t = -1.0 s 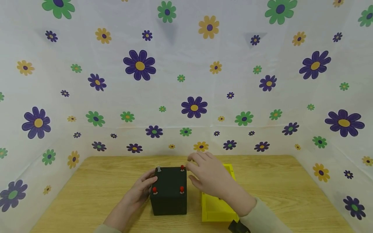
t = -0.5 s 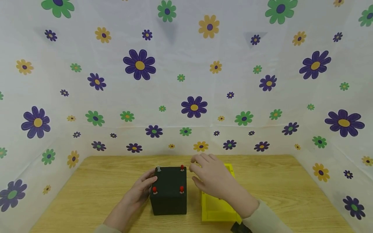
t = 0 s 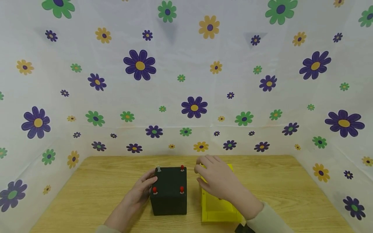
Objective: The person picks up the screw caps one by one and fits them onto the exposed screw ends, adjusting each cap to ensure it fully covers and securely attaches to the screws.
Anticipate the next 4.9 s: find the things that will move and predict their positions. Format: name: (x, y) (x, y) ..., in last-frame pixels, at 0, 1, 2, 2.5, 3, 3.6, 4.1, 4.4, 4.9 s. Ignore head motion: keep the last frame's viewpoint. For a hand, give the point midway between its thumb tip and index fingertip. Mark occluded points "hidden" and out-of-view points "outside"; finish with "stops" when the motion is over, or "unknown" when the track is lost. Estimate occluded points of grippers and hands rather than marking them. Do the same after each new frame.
right hand: (190, 172) (197, 176) (202, 179) (205, 182) (208, 183) (210, 186) stops

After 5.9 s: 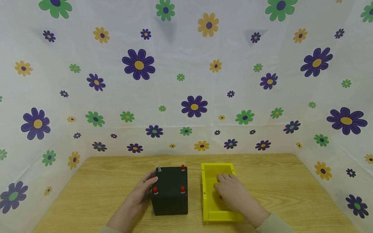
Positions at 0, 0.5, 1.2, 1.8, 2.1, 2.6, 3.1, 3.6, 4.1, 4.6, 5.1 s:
red screw cap: (221, 197) hidden hidden hidden (219, 195) (218, 192) (216, 189) (212, 185) (209, 181) (206, 181) (203, 180)
right hand: (211, 187) (211, 188) (211, 187) (210, 188) (211, 187) (209, 184) (208, 181) (205, 177) (203, 174) (200, 174) (197, 173)

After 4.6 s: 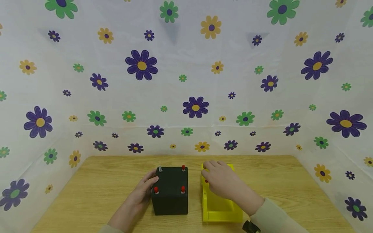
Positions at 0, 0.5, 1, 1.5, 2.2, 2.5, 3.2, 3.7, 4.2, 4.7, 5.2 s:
red screw cap: (206, 181) (204, 180) (199, 180) (197, 179) (193, 178) (190, 177) (187, 176) (184, 174) (180, 174) (177, 172) (175, 170)
right hand: (200, 175) (197, 173) (193, 172) (191, 172) (188, 171) (185, 169) (181, 168) (179, 168) (176, 167) (173, 164) (171, 163)

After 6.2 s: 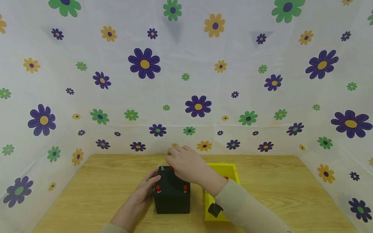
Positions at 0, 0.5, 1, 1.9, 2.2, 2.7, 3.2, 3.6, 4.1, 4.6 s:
red screw cap: (172, 168) (171, 168) (169, 168) (166, 167) (165, 167) (164, 167) stops
right hand: (167, 160) (166, 160) (165, 159) (161, 157) (160, 157) (159, 157) (157, 157) (156, 158) stops

